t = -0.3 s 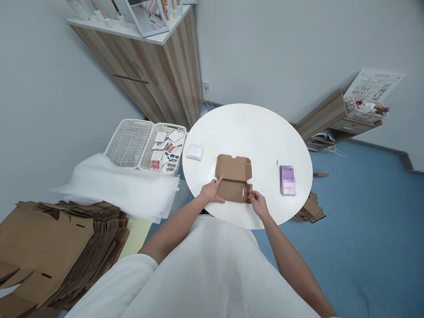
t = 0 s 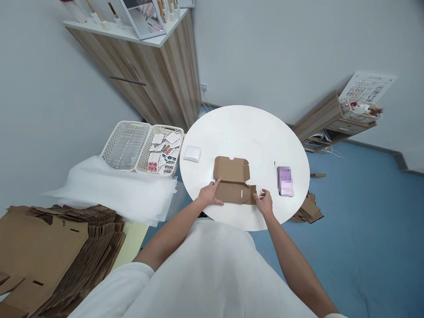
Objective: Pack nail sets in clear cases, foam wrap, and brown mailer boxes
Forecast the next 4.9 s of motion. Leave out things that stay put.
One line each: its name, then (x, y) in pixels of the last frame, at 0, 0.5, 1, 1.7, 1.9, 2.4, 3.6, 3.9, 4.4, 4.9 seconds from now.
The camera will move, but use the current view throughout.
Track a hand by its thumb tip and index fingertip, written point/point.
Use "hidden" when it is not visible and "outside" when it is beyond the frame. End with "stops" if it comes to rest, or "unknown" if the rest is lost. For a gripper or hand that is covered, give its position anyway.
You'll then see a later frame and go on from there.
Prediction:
brown mailer box: (233, 181) (234, 180) (243, 181) (244, 175) stops
white foam-wrapped packet: (192, 154) (192, 154) (192, 154) (192, 154) (192, 154) (192, 154) (210, 168) (237, 181) (244, 187) (243, 188)
left hand: (224, 205)/(221, 178) (227, 205)/(223, 179) (235, 206)/(229, 181) (228, 193)/(227, 186) (228, 193)/(225, 187) (194, 169)/(190, 164) (204, 173)/(204, 171) (229, 185)/(226, 182) (235, 191)/(235, 186) (232, 186)/(231, 182)
right hand: (255, 195)/(260, 191) (251, 195)/(251, 197) (254, 197)/(256, 193) (257, 191)/(255, 189) (257, 191)/(258, 188) (214, 178)/(216, 174) (215, 176)/(218, 169) (242, 190)/(244, 182) (249, 194)/(250, 187) (257, 189)/(255, 185)

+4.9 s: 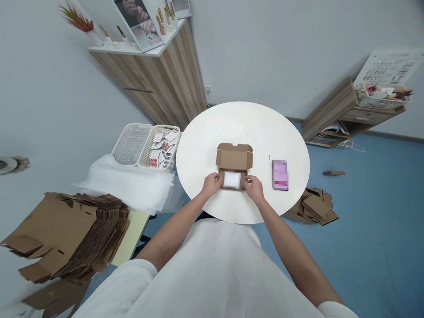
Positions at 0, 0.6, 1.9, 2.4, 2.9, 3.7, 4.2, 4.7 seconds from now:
brown mailer box: (234, 167) (234, 167) (230, 179) stops
left hand: (221, 179)/(221, 176) (215, 157)/(222, 161) (210, 166)/(218, 171) (219, 178)/(218, 174) (218, 186)/(214, 178) (221, 182)/(221, 180) (218, 179)/(220, 170) (216, 175)/(218, 171)
right hand: (246, 182)/(245, 178) (258, 157)/(247, 161) (256, 170)/(245, 172) (248, 179)/(246, 174) (247, 186)/(249, 179) (250, 179)/(249, 174) stops

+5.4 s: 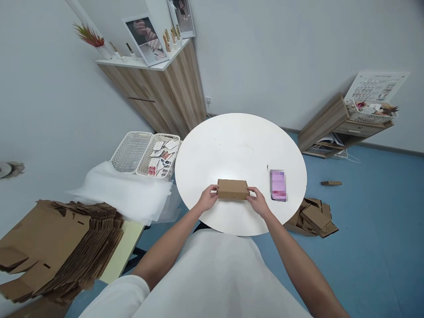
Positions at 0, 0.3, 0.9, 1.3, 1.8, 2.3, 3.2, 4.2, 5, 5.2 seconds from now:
brown mailer box: (233, 189) (230, 195) (232, 203) (234, 202) (269, 220) (327, 224) hidden hidden hidden hidden
left hand: (218, 197)/(219, 188) (221, 200)/(218, 196) (220, 200)/(216, 191) (223, 200)/(222, 189) (293, 227)/(290, 207) (367, 242)/(365, 222) (228, 207)/(228, 202) (178, 206)/(175, 202) (150, 167)/(152, 166) (152, 170)/(154, 171)
right hand: (247, 197)/(247, 189) (244, 202)/(245, 199) (242, 205)/(246, 198) (243, 210)/(249, 202) (314, 239)/(316, 233) (385, 262)/(389, 260) (270, 195)/(274, 189) (193, 189)/(191, 187) (155, 171)/(157, 167) (154, 170)/(155, 166)

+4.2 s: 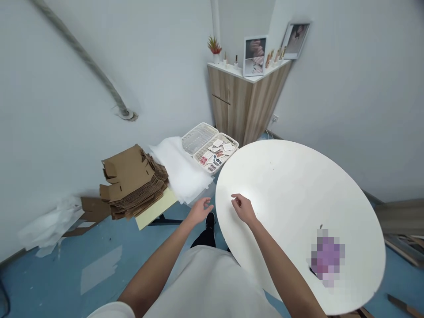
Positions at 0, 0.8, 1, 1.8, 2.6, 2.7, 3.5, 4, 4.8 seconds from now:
card of dark blue press-on nails: hidden (207, 154) (207, 154) (209, 155) (234, 185) (241, 194) (263, 225) stops
left hand: (214, 205)/(212, 199) (205, 157)/(206, 157) (205, 160)/(206, 161) (206, 157)/(208, 155) (229, 183)/(231, 179) (236, 192)/(239, 184) (255, 220)/(255, 222) (260, 219)/(260, 219) (261, 221)/(262, 220)
right hand: (234, 200)/(231, 196) (207, 162)/(209, 160) (207, 161)/(208, 158) (209, 157)/(210, 157) (238, 193)/(238, 189) (246, 204)/(246, 199) (272, 231)/(269, 229) (273, 236)/(276, 228) (267, 245)/(277, 227)

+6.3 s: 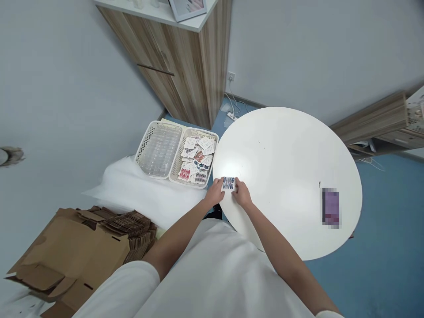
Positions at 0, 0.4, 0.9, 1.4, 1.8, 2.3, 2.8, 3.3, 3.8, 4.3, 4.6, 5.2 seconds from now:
card of dark blue press-on nails: (229, 184) (229, 184) (226, 174) stops
left hand: (224, 192)/(225, 178) (225, 194)/(223, 181) (223, 186)/(220, 172) (223, 185)/(220, 171) (223, 185)/(219, 171) (223, 191)/(218, 176) (226, 220)/(226, 211) (197, 220)/(196, 211) (156, 180)/(153, 168) (158, 171)/(155, 160) (161, 169)/(158, 160) (161, 167)/(157, 157)
right hand: (235, 193)/(235, 179) (233, 194)/(237, 182) (229, 189)/(233, 175) (228, 189)/(232, 175) (227, 189)/(232, 174) (232, 197)/(238, 182) (247, 219)/(243, 212) (209, 209)/(207, 202) (167, 181)/(168, 168) (154, 170)/(169, 158) (154, 169)/(173, 155) (160, 174)/(169, 156)

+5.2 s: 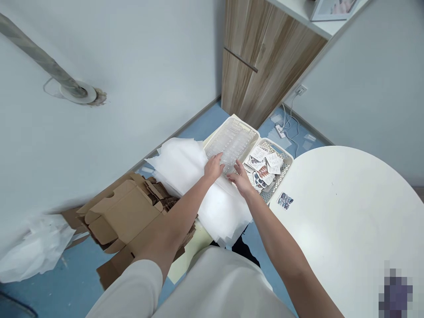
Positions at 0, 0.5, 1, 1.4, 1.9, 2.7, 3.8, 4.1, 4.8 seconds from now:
clear plastic case: (229, 165) (229, 169) (283, 210) (352, 295) outside (377, 312) outside outside outside
left hand: (223, 165)/(223, 154) (225, 163)/(227, 157) (281, 206)/(275, 190) (351, 293)/(339, 267) outside/(353, 311) outside/(370, 285) outside/(386, 310) outside/(389, 314) outside/(385, 298)
right hand: (228, 176)/(237, 159) (237, 178)/(244, 160) (295, 226)/(295, 212) (372, 316)/(362, 297) outside/(378, 307) outside/(385, 313) outside outside outside

